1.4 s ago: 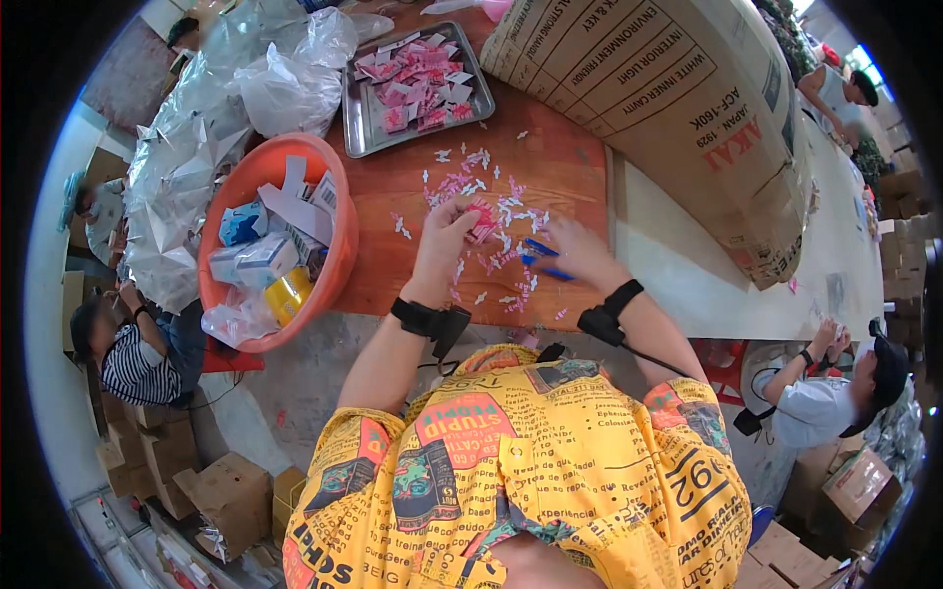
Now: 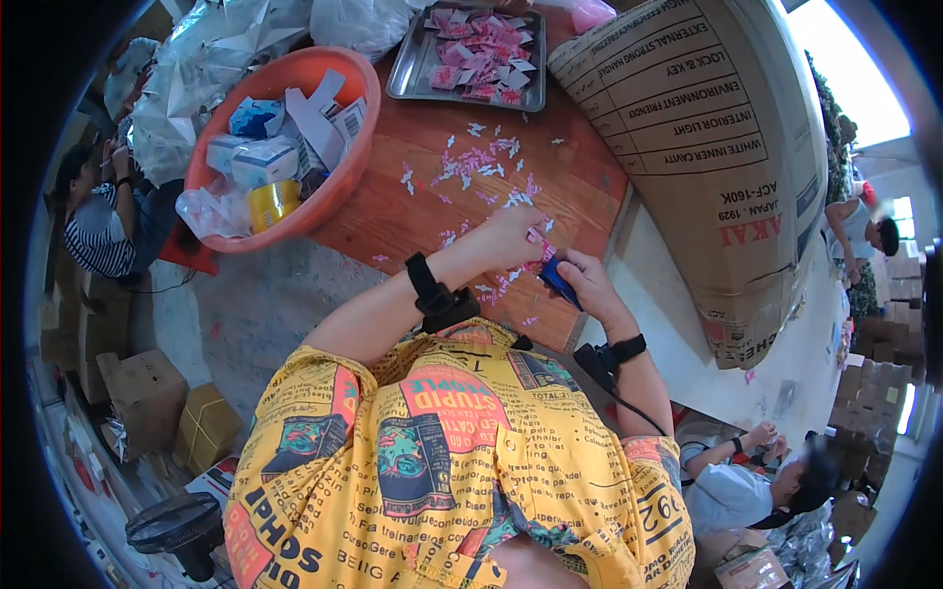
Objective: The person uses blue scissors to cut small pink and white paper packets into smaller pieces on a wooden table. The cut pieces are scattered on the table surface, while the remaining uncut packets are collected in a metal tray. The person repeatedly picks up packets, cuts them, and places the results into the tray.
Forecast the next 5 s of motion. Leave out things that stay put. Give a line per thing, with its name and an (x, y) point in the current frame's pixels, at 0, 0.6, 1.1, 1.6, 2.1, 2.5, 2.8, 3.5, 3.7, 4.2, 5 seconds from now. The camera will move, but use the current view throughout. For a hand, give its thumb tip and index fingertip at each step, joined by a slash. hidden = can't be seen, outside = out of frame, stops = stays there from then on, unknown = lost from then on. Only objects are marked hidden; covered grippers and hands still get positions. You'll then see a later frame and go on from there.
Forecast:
blue stapler: (560, 281) (563, 285) (548, 296) (544, 260) (558, 277) stops
pink and white paper packet: (539, 243) (543, 248) (540, 263) (519, 243) (616, 275) (716, 366) hidden hidden hidden hidden hidden
left hand: (542, 249)/(541, 235) (554, 277)/(549, 249) (541, 292)/(551, 253) (514, 237)/(519, 229) (526, 241)/(528, 229) (508, 235)/(510, 231) (497, 211)/(500, 207) (448, 187)/(453, 188) (439, 195)/(444, 195) (443, 192)/(446, 193) (435, 168)/(449, 170)
right hand: (556, 264)/(546, 265) (556, 270)/(551, 271) (544, 280)/(543, 286) (542, 260)/(551, 252) (611, 280)/(603, 290) (663, 330)/(658, 328) (599, 234)/(595, 233) (504, 80)/(518, 58) (486, 85)/(493, 65) (519, 48)/(518, 47) (483, 47)/(484, 36)

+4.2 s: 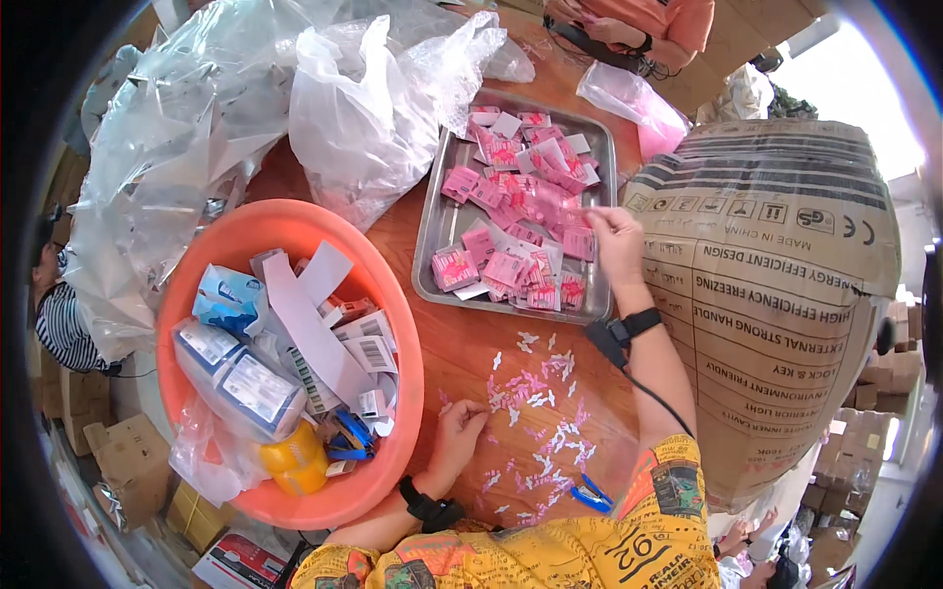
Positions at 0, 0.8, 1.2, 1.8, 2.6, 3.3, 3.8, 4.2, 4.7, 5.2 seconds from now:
pink and white paper packet: hidden (484, 411) (463, 407) (493, 412) (592, 496) (586, 504) (603, 510) (615, 516) (620, 500) (605, 462)
left hand: (484, 414)/(486, 413) (479, 398)/(493, 394) (458, 393)/(467, 390) (501, 400)/(504, 389) (611, 503)/(614, 487) (599, 500)/(603, 489) (614, 500)/(618, 493) (626, 504)/(626, 499) (622, 489)/(627, 476) (603, 475)/(598, 449)
right hand: (592, 217)/(590, 213) (554, 230)/(556, 205) (559, 206)/(555, 203) (599, 267)/(597, 269) (623, 479)/(624, 477) (646, 485)/(638, 488) (631, 502)/(632, 489) (639, 506)/(651, 486) (634, 508)/(646, 484) (625, 435)/(620, 429)

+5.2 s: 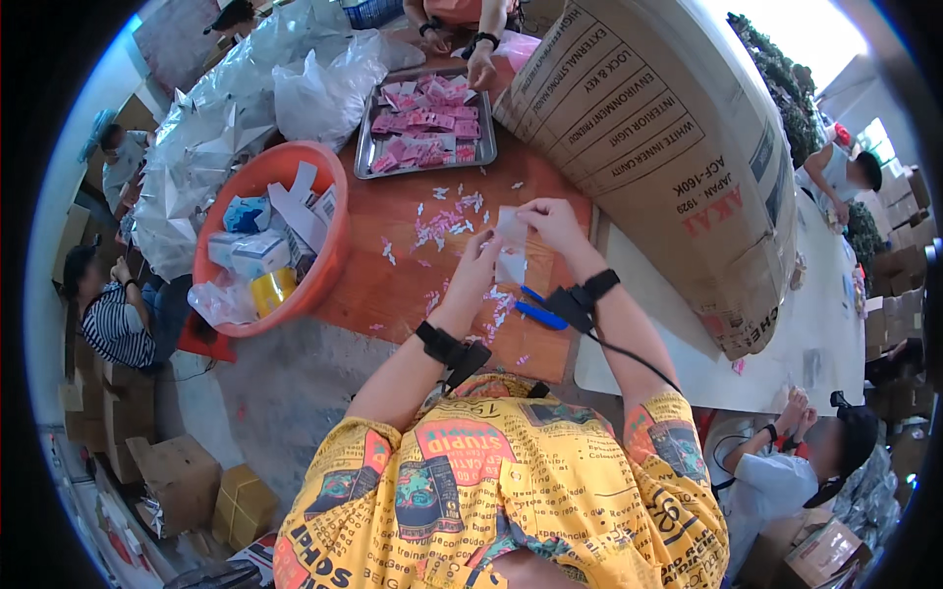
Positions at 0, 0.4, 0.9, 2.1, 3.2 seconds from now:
pink and white paper packet: (511, 243) (500, 250) (535, 248) (525, 273) (515, 275)
left hand: (499, 238)/(498, 231) (490, 248)/(498, 249) (514, 252)/(526, 253) (525, 287)/(523, 254) (516, 285)/(512, 252)
right hand: (518, 213)/(515, 213) (517, 270)/(508, 235) (552, 252)/(550, 251) (545, 264)/(535, 262) (535, 270)/(532, 270)

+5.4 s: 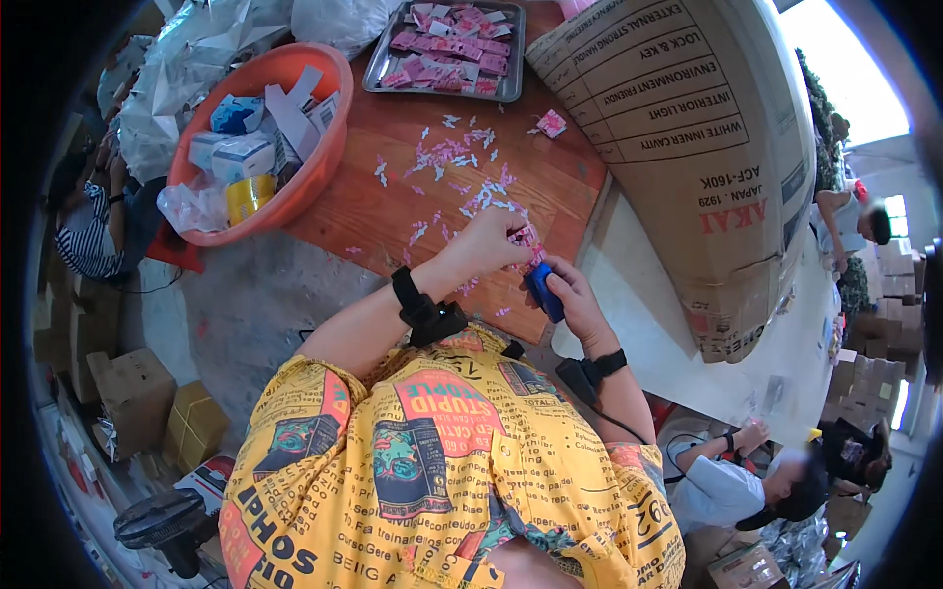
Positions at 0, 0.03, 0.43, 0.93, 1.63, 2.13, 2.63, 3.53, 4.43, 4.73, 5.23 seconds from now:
blue stapler: (545, 290) (546, 290) (548, 290) (553, 290) (514, 251) stops
pink and white paper packet: (526, 241) (526, 242) (529, 242) (533, 242) (495, 220) (650, 274) (667, 291) stops
pink and white paper packet: (550, 124) (550, 124) (550, 124) (550, 124) (550, 124) (550, 124) (548, 129) (541, 165) (516, 192) (499, 192) (486, 190)
left hand: (532, 254)/(526, 247) (533, 254)/(527, 248) (534, 253)/(530, 248) (541, 276)/(531, 251) (497, 206)/(498, 217) (550, 146)/(541, 125) (540, 141)/(538, 124) (539, 182)/(539, 138) (516, 200)/(520, 194) (506, 206)/(510, 205) (493, 206)/(491, 206)
right hand: (549, 274)/(532, 263) (550, 274)/(532, 263) (551, 273)/(533, 265) (553, 272)/(543, 262) (506, 258)/(519, 238) (636, 304)/(628, 301) (596, 244)/(588, 241) (560, 171)/(560, 166) (539, 200)/(533, 204) (522, 217)/(519, 214) (519, 256)/(511, 242)

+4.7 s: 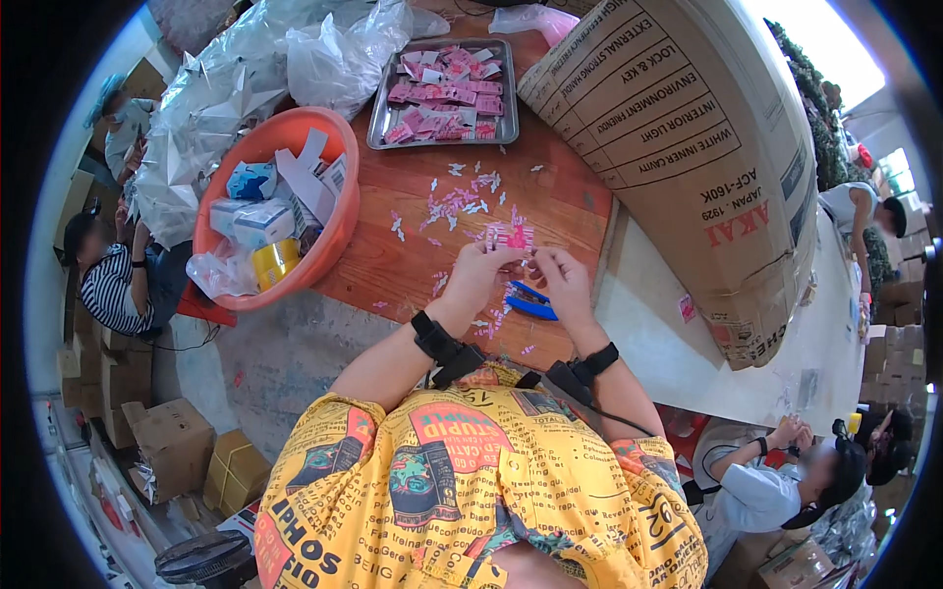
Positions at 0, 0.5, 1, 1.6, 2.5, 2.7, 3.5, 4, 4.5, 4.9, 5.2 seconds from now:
blue stapler: (532, 302) (532, 295) (552, 297) (553, 301) (557, 307) (545, 311) (551, 296) stops
pink and white paper packet: (508, 239) (497, 238) (523, 253) (522, 260) (529, 270) (522, 273) (684, 324) hidden hidden hidden hidden
pink and white paper packet: hidden hidden hidden hidden hidden hidden (529, 154) (529, 154) (529, 154) (525, 181) (540, 218)
left hand: (517, 251)/(521, 249) (505, 252)/(503, 253) (530, 271)/(525, 264) (526, 278)/(523, 271) (550, 290)/(546, 278) (538, 292)/(534, 291) (513, 227)/(508, 225) (522, 163)/(524, 144) (523, 160)/(523, 150) (509, 181)/(505, 183) (526, 213)/(523, 226)
right hand: (534, 259)/(532, 256) (537, 295)/(528, 282) (559, 282)/(546, 276) (552, 293)/(543, 280) (552, 300)/(549, 288) (538, 303)/(539, 295) (675, 322)/(673, 321) (681, 344)/(696, 339) (697, 352)/(707, 357) (673, 339)/(681, 335) (561, 241)/(578, 210)

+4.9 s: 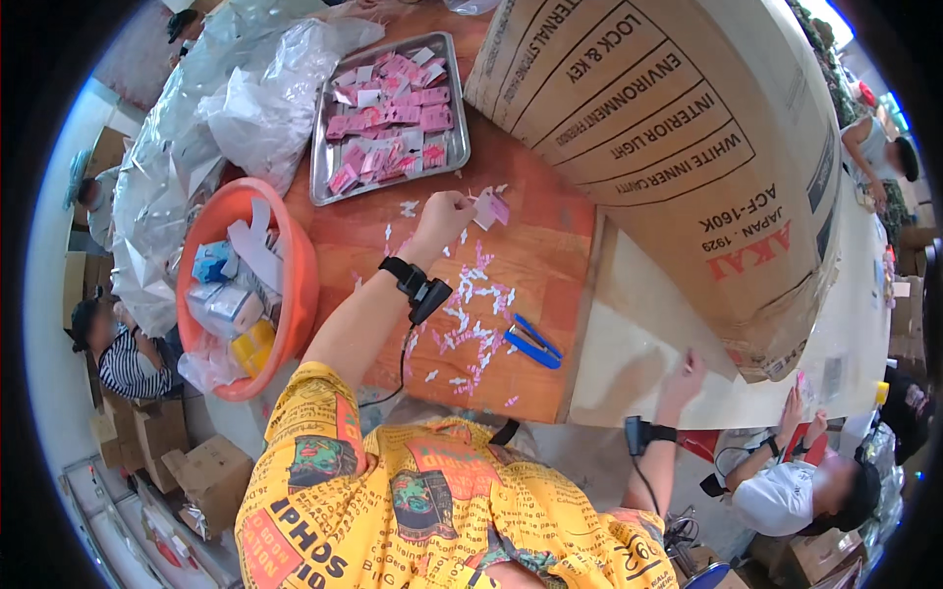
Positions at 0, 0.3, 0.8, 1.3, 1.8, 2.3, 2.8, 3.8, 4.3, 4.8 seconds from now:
blue stapler: (533, 342) (533, 342) (533, 342) (533, 342) (533, 342) (533, 342) (529, 334) (520, 369) stops
pink and white paper packet: (489, 209) (500, 270) (475, 296) (465, 309) (488, 316) (478, 323) (450, 325) (478, 336) (480, 332) (480, 346)
left hand: (471, 210)/(468, 213) (484, 263)/(485, 276) (466, 302)/(470, 294) (463, 309)/(460, 306) (472, 319)/(471, 313) (479, 320)/(488, 318) (459, 324)/(459, 325) (483, 342)/(480, 338) (491, 341)/(483, 331) (506, 368)/(493, 350)
right hand: (682, 355)/(691, 350) (525, 299)/(541, 259) (488, 304)/(481, 296) (485, 304)/(480, 298) (506, 308)/(505, 309) (504, 318)/(506, 315) (526, 346)/(526, 317) (515, 357)/(506, 340) (516, 355)/(508, 339) (512, 368)/(510, 350)

